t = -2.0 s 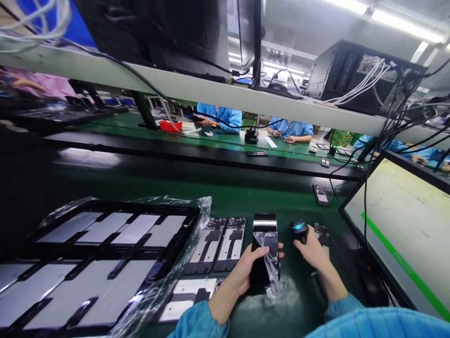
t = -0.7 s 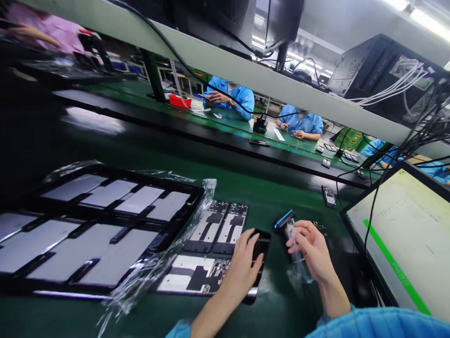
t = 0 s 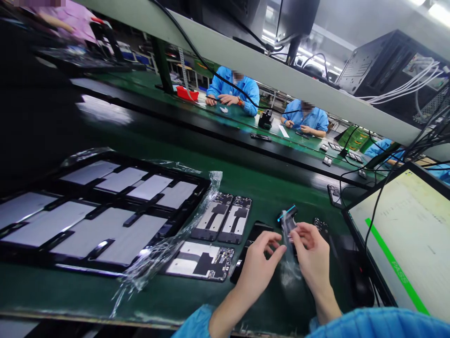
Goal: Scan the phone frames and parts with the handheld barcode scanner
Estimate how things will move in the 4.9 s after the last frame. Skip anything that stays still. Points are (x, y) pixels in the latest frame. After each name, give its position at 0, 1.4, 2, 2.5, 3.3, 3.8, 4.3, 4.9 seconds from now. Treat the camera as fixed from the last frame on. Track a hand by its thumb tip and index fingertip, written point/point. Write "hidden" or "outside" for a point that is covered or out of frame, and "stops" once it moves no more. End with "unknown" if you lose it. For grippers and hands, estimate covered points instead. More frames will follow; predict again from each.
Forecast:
clear plastic film: (290, 249) (281, 256) (287, 252) (277, 254) (256, 251) (252, 254) (251, 251) (258, 255)
left hand: (286, 246)/(283, 240) (284, 237)/(284, 236) (274, 231)/(275, 238) (269, 250)/(270, 249) (248, 258)/(243, 269) (247, 273)/(242, 273) (239, 262)/(233, 275) (245, 260)/(245, 258)
right hand: (294, 233)/(296, 228) (292, 239)/(297, 232) (294, 238)/(297, 234) (291, 240)/(290, 236) (270, 233)/(271, 230) (268, 234)/(268, 231) (269, 229)/(274, 225) (263, 259)/(263, 259)

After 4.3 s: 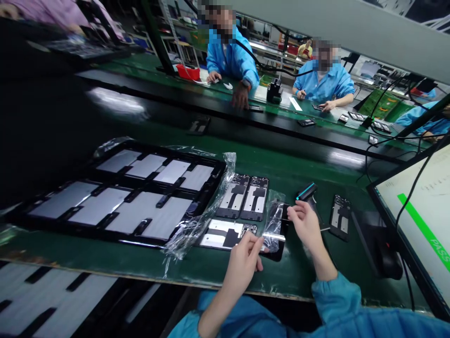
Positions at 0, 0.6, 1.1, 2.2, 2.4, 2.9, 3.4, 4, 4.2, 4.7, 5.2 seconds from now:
clear plastic film: (274, 228) (280, 232) (282, 242) (282, 248) (277, 245) (279, 229) (276, 228) (277, 229) (276, 229) (277, 228) (275, 236)
left hand: (263, 238)/(258, 248) (269, 237)/(268, 234) (277, 240)/(274, 237) (274, 240)/(272, 248) (267, 234)/(265, 242) (271, 247)/(269, 242) (269, 247)/(265, 245) (270, 247)/(266, 246) (270, 247)/(267, 246) (263, 246)/(273, 230) (278, 264)/(275, 233)
right hand: (289, 208)/(294, 204) (287, 236)/(286, 235) (290, 241)/(289, 239) (291, 237)/(288, 235) (289, 226)/(290, 233) (285, 206)/(287, 208) (285, 207)/(285, 209) (285, 208)/(285, 210) (285, 208)/(285, 210) (286, 205)/(284, 200) (269, 215)/(274, 197)

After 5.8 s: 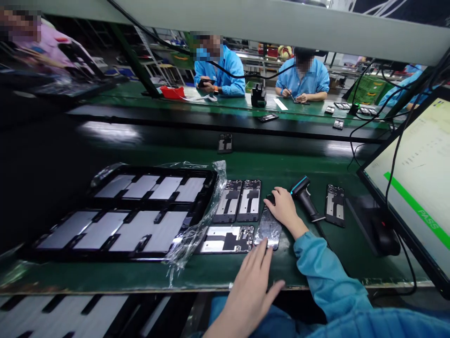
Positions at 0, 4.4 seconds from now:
black handheld barcode scanner: (303, 192) (321, 235)
phone frame with black screen: (269, 223) (295, 217)
left hand: (279, 274)/(274, 245) (302, 210)/(295, 205)
right hand: (266, 198)/(272, 193) (312, 251)/(312, 245)

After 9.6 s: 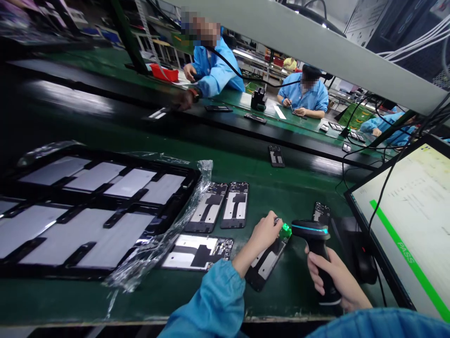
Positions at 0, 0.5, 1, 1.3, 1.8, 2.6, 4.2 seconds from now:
black handheld barcode scanner: (314, 242) (317, 243) (317, 243) (318, 244) (319, 245) (312, 236) (298, 177)
phone frame with black screen: (269, 256) (269, 256) (269, 255) (269, 256) (268, 255) (269, 255) (281, 234)
phone frame with silver plate: (276, 156) (276, 156) (276, 156) (276, 156) (276, 156) (276, 156) (289, 173)
left hand: (278, 220)/(278, 223) (279, 221)/(278, 224) (279, 221)/(278, 224) (279, 220)/(279, 224) (279, 220)/(278, 223) (279, 220)/(278, 224) (281, 215)/(280, 212)
right hand: (310, 253)/(308, 254) (311, 251)/(311, 254) (312, 252)/(311, 254) (313, 252)/(311, 256) (314, 255)/(311, 256) (309, 238)/(306, 243) (295, 187)/(303, 185)

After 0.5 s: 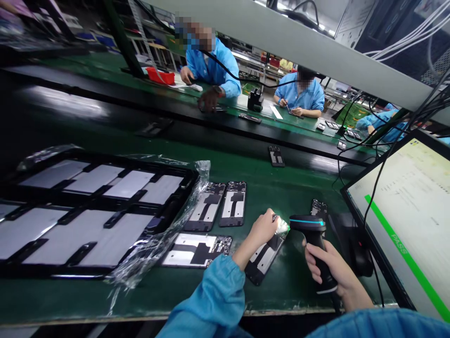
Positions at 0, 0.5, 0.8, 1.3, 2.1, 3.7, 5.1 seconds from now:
black handheld barcode scanner: (312, 237) (313, 237) (314, 238) (315, 238) (308, 230) (295, 175) (309, 235)
phone frame with black screen: (267, 252) (267, 251) (267, 252) (267, 252) (268, 251) (279, 230) (267, 256)
phone frame with silver plate: (276, 156) (276, 156) (276, 156) (276, 156) (276, 156) (286, 170) (295, 205)
left hand: (276, 218)/(276, 221) (277, 217)/(276, 221) (277, 217)/(276, 221) (277, 217)/(276, 221) (277, 217)/(276, 221) (279, 212)/(277, 209) (281, 253)/(278, 228)
right hand: (307, 244)/(307, 248) (308, 245)/(307, 248) (308, 246)/(307, 249) (310, 248)/(307, 250) (305, 233)/(302, 238) (292, 185)/(300, 182) (306, 243)/(309, 253)

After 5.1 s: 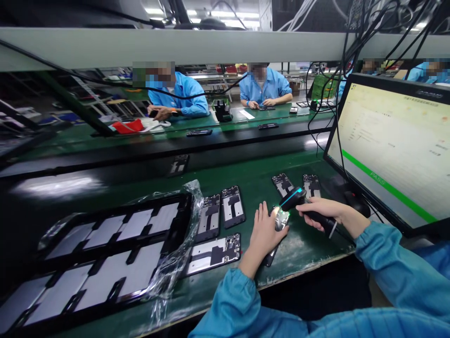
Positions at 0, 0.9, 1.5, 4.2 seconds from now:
black handheld barcode scanner: (297, 201) (278, 199) (279, 200) (290, 212)
left hand: (286, 228)/(277, 209) (286, 226)/(278, 211) (285, 226)/(277, 208) (251, 187)/(251, 181)
right hand: (296, 208)/(302, 215) (271, 210)/(288, 215) (274, 208)/(293, 219) (286, 219)/(283, 213)

